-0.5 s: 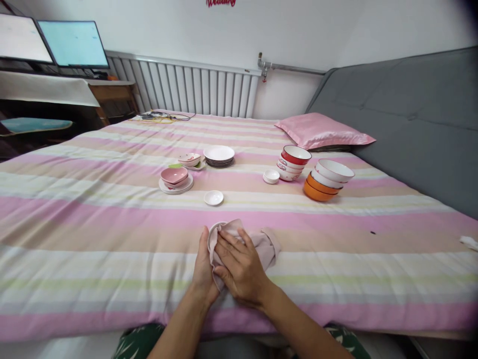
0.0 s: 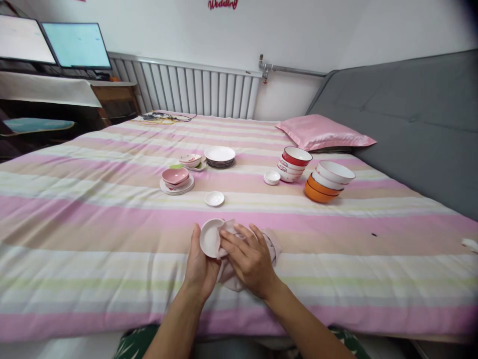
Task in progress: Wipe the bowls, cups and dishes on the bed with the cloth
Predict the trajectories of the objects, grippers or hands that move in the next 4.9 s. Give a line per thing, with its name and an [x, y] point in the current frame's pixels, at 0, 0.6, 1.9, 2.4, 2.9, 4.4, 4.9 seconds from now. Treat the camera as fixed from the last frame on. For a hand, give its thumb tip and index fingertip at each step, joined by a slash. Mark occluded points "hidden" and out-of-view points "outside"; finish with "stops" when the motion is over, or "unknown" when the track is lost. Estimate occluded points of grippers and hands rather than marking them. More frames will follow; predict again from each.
small white dish: [213, 238] [222, 243] [238, 239] [224, 226] [231, 236] [237, 233] [238, 237]
pale pink cloth: [240, 255] [237, 257] [245, 266] [239, 260] [244, 254] [250, 259] [254, 258]
left hand: [201, 226]/[220, 222] [214, 227]/[228, 226] [235, 239]/[236, 225] [230, 238]/[222, 221] [239, 249]/[239, 242] [235, 245]/[229, 220] [232, 246]/[234, 223]
right hand: [229, 251]/[217, 240] [237, 241]/[229, 222] [254, 236]/[240, 224] [246, 243]/[241, 216] [241, 245]/[228, 226] [255, 225]/[249, 226] [251, 231]/[246, 231]

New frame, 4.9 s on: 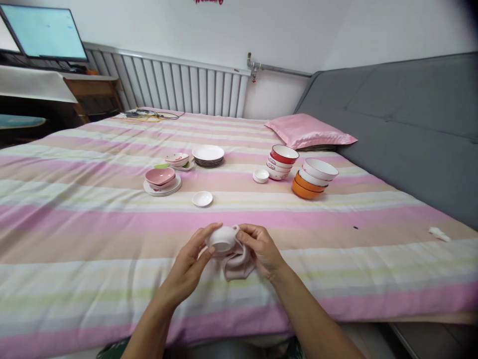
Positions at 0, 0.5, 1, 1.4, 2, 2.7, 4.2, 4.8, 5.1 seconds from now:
left hand: [216, 249]/[219, 225] [216, 250]/[229, 229] [214, 245]/[220, 224] [216, 248]/[226, 227] [218, 240]/[212, 226] [211, 246]/[225, 227] [213, 239]/[209, 226] [211, 244]/[224, 227] [213, 244]/[221, 228]
right hand: [235, 233]/[231, 232] [229, 233]/[231, 243] [232, 236]/[230, 236] [230, 231]/[232, 241] [232, 230]/[227, 225] [222, 243]/[218, 240] [234, 226]/[229, 227] [226, 235]/[227, 240] [228, 234]/[226, 238]

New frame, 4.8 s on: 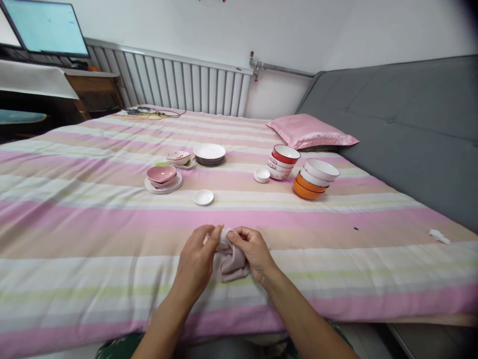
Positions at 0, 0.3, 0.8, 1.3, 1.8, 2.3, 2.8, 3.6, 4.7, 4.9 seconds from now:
small white dish: [223, 239] [223, 239] [218, 233] [222, 243] [220, 232] [222, 242] [223, 245] [212, 232] [213, 235] [213, 237]
pale pink cloth: [234, 261] [236, 262] [234, 262] [232, 264] [233, 261] [234, 263] [239, 264] [236, 249] [246, 248] [247, 248]
left hand: [213, 242]/[225, 225] [214, 242]/[222, 226] [211, 236]/[210, 219] [213, 246]/[229, 233] [214, 239]/[213, 225] [214, 246]/[223, 230] [216, 246]/[223, 231] [210, 234]/[210, 232] [214, 237]/[213, 235] [216, 238]/[219, 235]
right hand: [227, 234]/[228, 238] [230, 232]/[227, 237] [229, 236]/[227, 236] [222, 243]/[221, 243] [236, 228]/[229, 229] [228, 237]/[228, 239] [234, 241]/[224, 234] [245, 219]/[236, 217] [223, 246]/[217, 223] [219, 249]/[213, 223]

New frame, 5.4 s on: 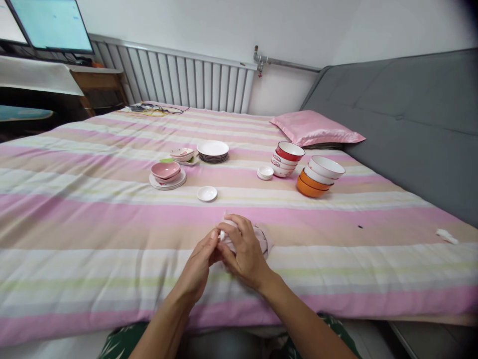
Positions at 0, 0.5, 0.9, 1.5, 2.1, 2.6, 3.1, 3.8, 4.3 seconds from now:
small white dish: [224, 236] [235, 243] [242, 248] [249, 236] [231, 225] [225, 222] [214, 227] [223, 231] [215, 229]
pale pink cloth: [249, 240] [244, 243] [245, 258] [250, 260] [251, 248] [241, 255] [243, 246] [249, 246] [243, 248]
left hand: [219, 231]/[230, 228] [226, 233]/[239, 229] [238, 241]/[246, 240] [235, 237]/[240, 227] [221, 232]/[229, 221] [212, 226]/[221, 221] [205, 227]/[212, 214] [208, 227]/[220, 222] [199, 222]/[211, 219]
right hand: [220, 245]/[217, 228] [227, 234]/[226, 233] [242, 223]/[237, 225] [261, 216]/[245, 217] [239, 232]/[249, 212] [228, 238]/[225, 233] [221, 254]/[208, 239] [212, 267]/[214, 226] [224, 250]/[205, 240]

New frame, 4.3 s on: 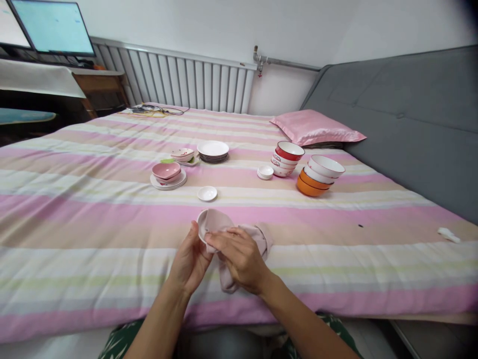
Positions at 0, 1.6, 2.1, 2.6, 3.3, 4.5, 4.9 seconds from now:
small white dish: [210, 225] hidden [266, 166] stops
small white dish: [208, 193] [208, 193] [208, 193] [208, 193] [205, 194] [205, 222] [203, 222]
pale pink cloth: [243, 247] [242, 247] [242, 247] [242, 247] [242, 247] [239, 247] [243, 237]
left hand: [199, 221]/[211, 218] [205, 218]/[213, 221] [199, 219]/[204, 223] [197, 217]/[204, 225] [192, 218]/[201, 223] [192, 220]/[205, 212] [190, 219]/[200, 213]

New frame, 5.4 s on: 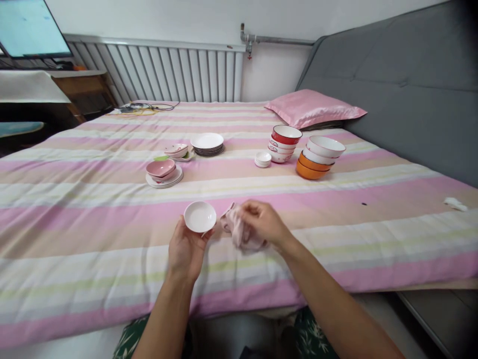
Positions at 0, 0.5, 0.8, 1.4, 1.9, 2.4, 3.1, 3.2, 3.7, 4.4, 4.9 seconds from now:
small white dish: [200, 216] [211, 219] [215, 228] [225, 238] [227, 239] [224, 225] [229, 232] [229, 233] [226, 234] [225, 233] [226, 226]
pale pink cloth: [243, 228] [248, 215] [241, 220] [244, 226] [240, 238] [242, 233] [238, 232] [238, 233] [236, 235] [238, 230] [240, 232]
left hand: [185, 214]/[196, 208] [195, 215]/[207, 207] [207, 218]/[218, 213] [216, 224]/[223, 220] [220, 221]/[230, 219] [213, 219]/[223, 216] [223, 222]/[231, 224] [223, 221]/[233, 225] [229, 226]/[233, 224] [222, 226]/[227, 223] [225, 229]/[221, 216]
right hand: [242, 213]/[243, 217] [255, 192]/[258, 199] [224, 230]/[218, 233] [223, 228]/[214, 226] [229, 220]/[222, 218] [233, 217]/[233, 213] [234, 216]/[233, 204] [233, 219]/[229, 205] [232, 224]/[222, 210] [233, 225]/[231, 228] [236, 221]/[233, 224]

